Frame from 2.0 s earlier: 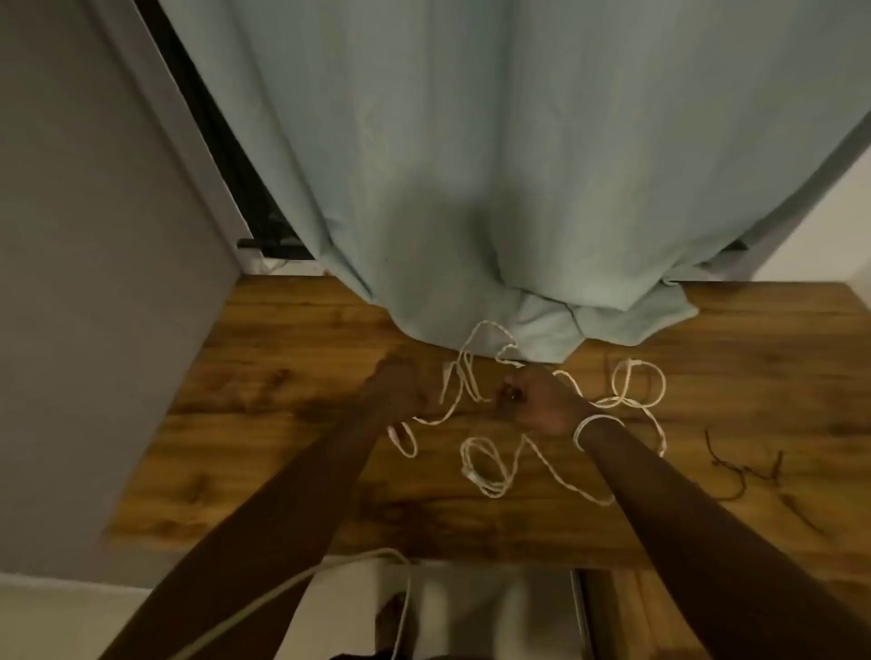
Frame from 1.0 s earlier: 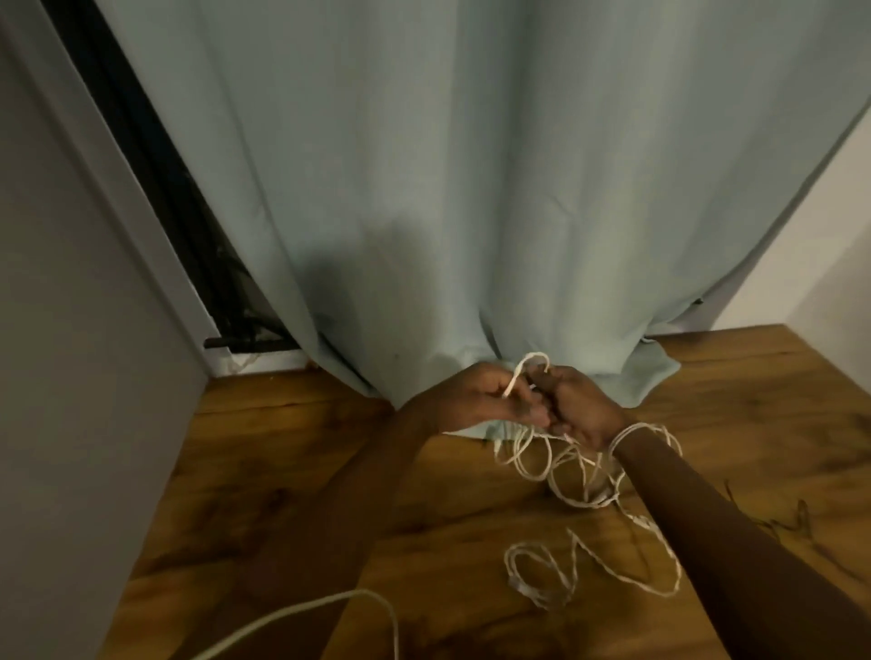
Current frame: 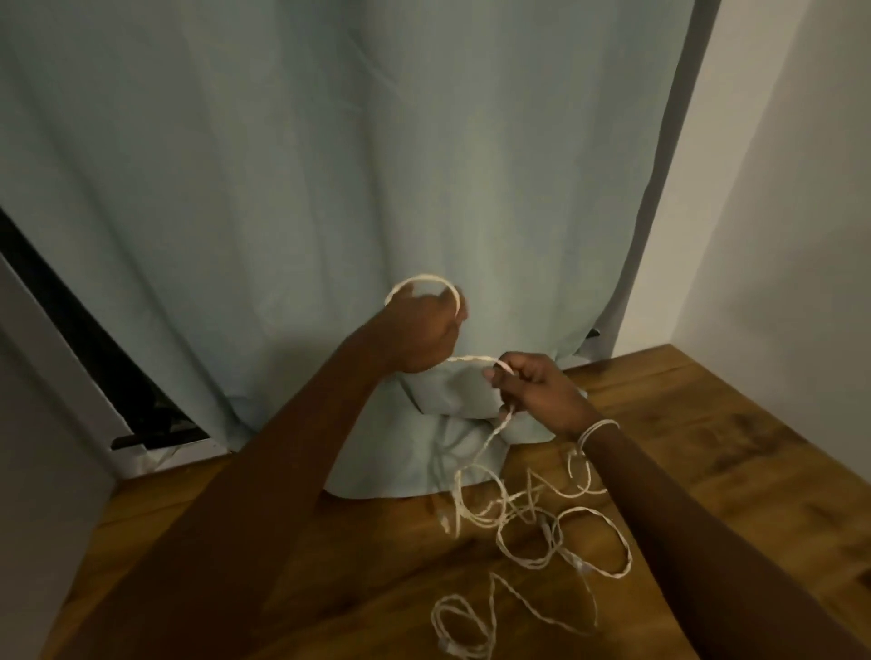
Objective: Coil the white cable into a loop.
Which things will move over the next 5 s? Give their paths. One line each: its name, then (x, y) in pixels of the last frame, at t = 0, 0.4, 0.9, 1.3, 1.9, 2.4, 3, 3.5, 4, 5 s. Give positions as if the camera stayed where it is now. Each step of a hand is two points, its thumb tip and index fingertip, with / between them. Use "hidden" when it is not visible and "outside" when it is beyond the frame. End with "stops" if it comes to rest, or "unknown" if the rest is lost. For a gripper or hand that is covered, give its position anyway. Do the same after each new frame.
white twisted cable: (470, 358) (484, 352) (463, 356) (489, 401) (500, 369) (477, 411) (496, 369) (488, 364) (518, 380) (543, 400)
smooth white cable: (510, 497) (530, 477) (510, 504) (459, 496) (490, 500) stops
left hand: (450, 312)/(451, 316) (448, 272)/(443, 296) (415, 234)/(422, 266) (500, 373)/(500, 388) (491, 360)/(486, 394) (448, 361)/(453, 368) (471, 303)/(460, 333) (468, 306)/(500, 301) (512, 357)/(539, 386) (491, 447)/(486, 437)
right hand: (486, 371)/(496, 388) (475, 413)/(468, 406) (480, 455)/(473, 464) (500, 404)/(483, 410) (505, 381)/(520, 389) (528, 400)/(521, 405) (528, 479)/(522, 480) (555, 453)/(549, 421) (553, 424)/(551, 421) (594, 392)/(606, 391)

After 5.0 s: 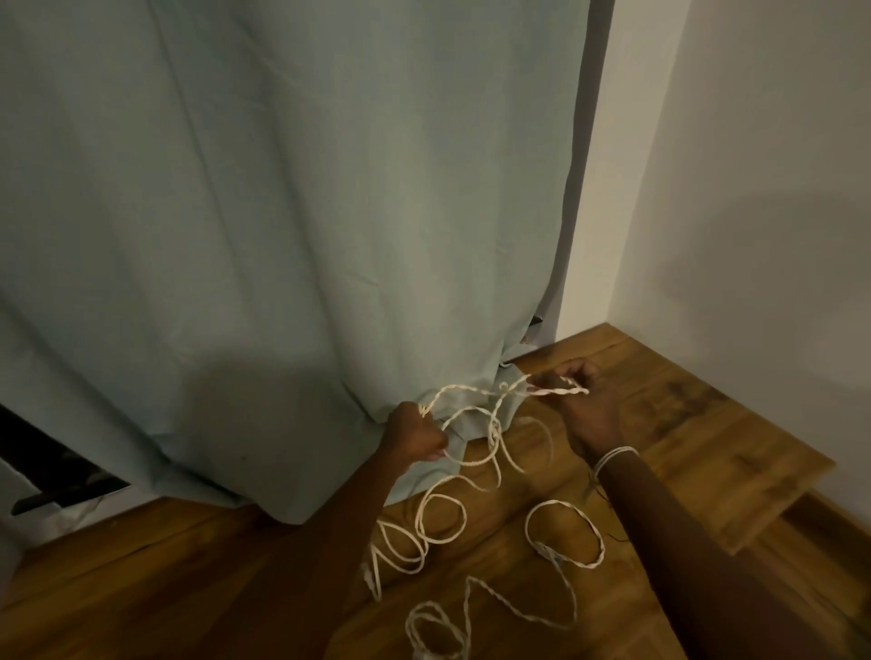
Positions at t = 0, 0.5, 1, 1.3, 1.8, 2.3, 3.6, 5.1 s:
white twisted cable: (490, 395) (525, 414) (516, 391) (519, 386) (596, 350) (563, 375) (542, 337) (579, 368)
left hand: (444, 449)/(438, 440) (430, 454)/(426, 438) (473, 421)/(471, 423) (486, 382)/(488, 415) (564, 350)/(553, 394) (576, 294)/(591, 298) (539, 273)/(563, 294) (571, 320)/(593, 344)
right hand: (538, 381)/(549, 378) (644, 352)/(643, 352) (565, 429)/(569, 427) (597, 485)/(588, 444) (681, 333)/(666, 338) (599, 395)/(592, 407) (554, 386)/(548, 403) (599, 324)/(581, 323)

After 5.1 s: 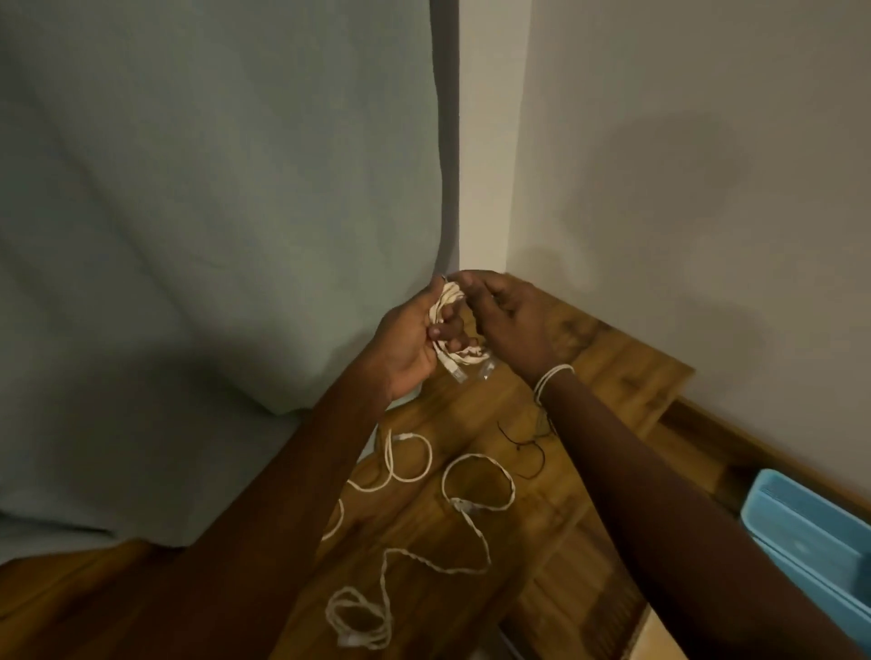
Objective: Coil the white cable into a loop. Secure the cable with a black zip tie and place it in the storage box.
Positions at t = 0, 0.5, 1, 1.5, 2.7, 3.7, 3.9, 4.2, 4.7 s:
white twisted cable: (455, 329) (467, 374) (457, 378) (458, 350) (473, 333) (445, 345) (445, 348) (440, 348) (448, 351)
black zip tie: (510, 437) (507, 395) (504, 362) (463, 365) hidden (447, 315) (449, 323) (448, 324) (461, 331)
left hand: (441, 280)/(462, 303) (452, 338)/(465, 363) (437, 341)/(444, 366) (439, 315)/(448, 330) (457, 306)/(454, 308) (445, 310)/(448, 315) (446, 316)/(451, 318) (446, 316)/(446, 317) (454, 319)/(456, 320)
right hand: (469, 281)/(453, 282) (515, 429)/(519, 431) (510, 371)/(506, 381) (472, 363)/(474, 389) (452, 338)/(435, 331) (459, 323)/(455, 312) (463, 323)/(460, 315) (463, 325)/(455, 317) (474, 328)/(466, 321)

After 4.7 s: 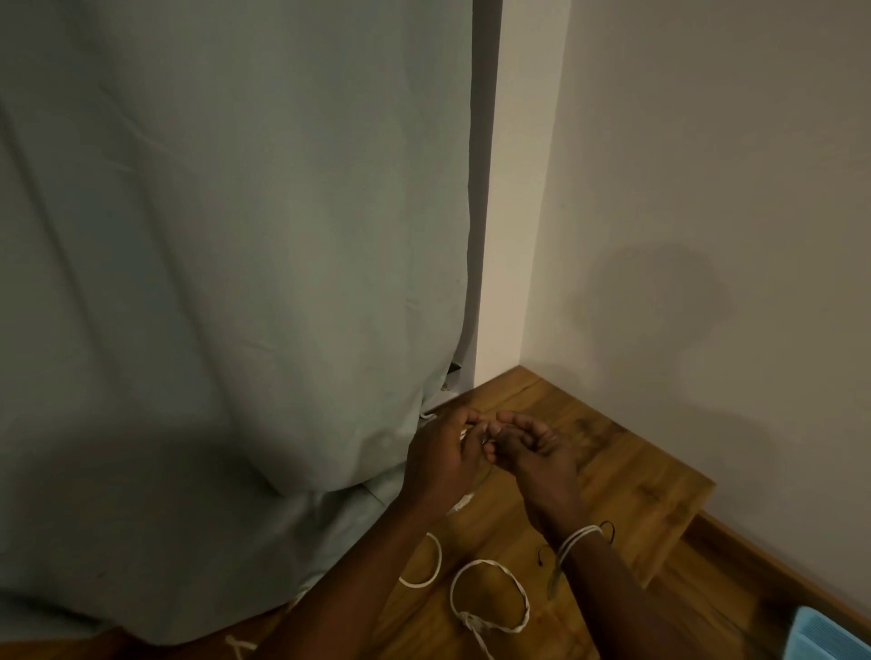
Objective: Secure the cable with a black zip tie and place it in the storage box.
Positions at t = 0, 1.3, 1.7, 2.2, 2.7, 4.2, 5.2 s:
white twisted cable: (472, 449) (480, 452) (475, 442) (502, 451) (588, 518) outside outside
black zip tie: (489, 433) (507, 411) (489, 425) (506, 415) (607, 502) hidden hidden
left hand: (480, 418)/(481, 418) (498, 428)/(495, 428) (477, 414)/(483, 413) (509, 421)/(506, 405) (608, 512)/(608, 485) outside outside
right hand: (499, 429)/(491, 421) (522, 404)/(505, 417) (503, 432)/(490, 425) (515, 437)/(506, 423) (617, 542)/(605, 557) outside outside

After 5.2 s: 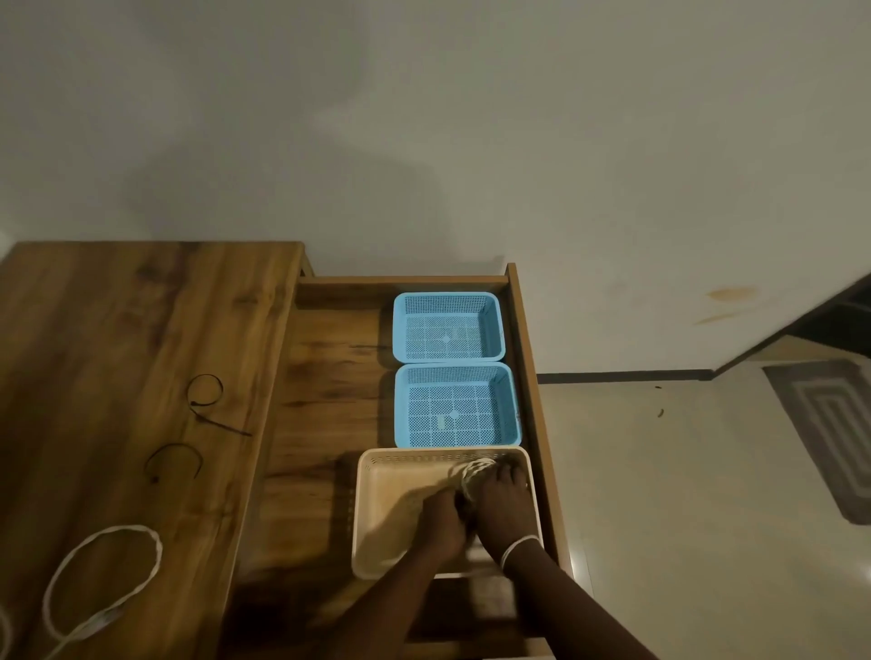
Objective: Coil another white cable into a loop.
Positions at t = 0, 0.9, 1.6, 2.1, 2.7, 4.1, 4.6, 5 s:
white twisted cable: (101, 588) (101, 588) outside outside outside hidden hidden outside
left hand: (462, 505)/(468, 502) outside outside outside outside unknown
right hand: (483, 513)/(489, 504) (56, 608)/(66, 586) (48, 646)/(64, 619) outside outside outside unknown

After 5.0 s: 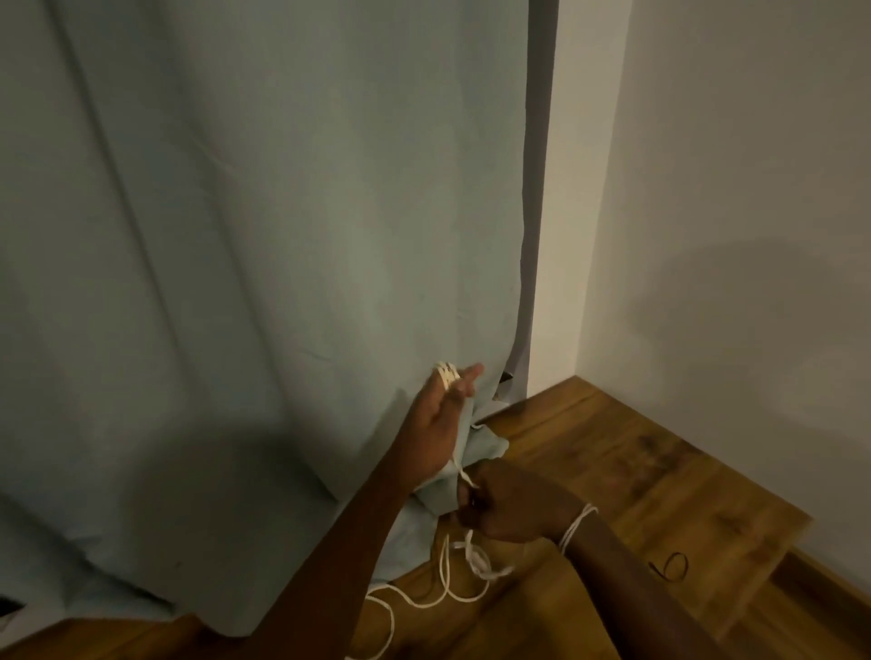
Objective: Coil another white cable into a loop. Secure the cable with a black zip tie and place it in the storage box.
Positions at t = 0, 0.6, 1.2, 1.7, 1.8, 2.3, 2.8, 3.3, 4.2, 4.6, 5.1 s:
white twisted cable: (460, 456) (460, 420) (424, 452) (472, 477) (469, 466) (435, 444) (462, 479) (516, 495) (544, 507) (541, 507) (533, 476)
black zip tie: (674, 606) (674, 606) (674, 606) (674, 606) (674, 606) (674, 606) (674, 606) (674, 606) (674, 606) (679, 536) (556, 480)
left hand: (464, 381)/(481, 373) (435, 390)/(446, 412) (436, 412)/(437, 421) (470, 451)/(473, 479) (468, 438)/(472, 464) (441, 414)/(462, 415) (467, 445)/(483, 464) (510, 442)/(530, 498) (531, 462)/(543, 493) (527, 462)/(543, 494) (511, 437)/(536, 459)
right hand: (452, 510)/(463, 509) (482, 436)/(480, 407) (491, 456)/(482, 471) (516, 433)/(498, 435) (482, 467)/(467, 491) (466, 531)/(458, 505) (483, 456)/(470, 447) (529, 438)/(522, 471) (678, 561)/(639, 539) (686, 531)/(678, 533) (575, 486)/(579, 505)

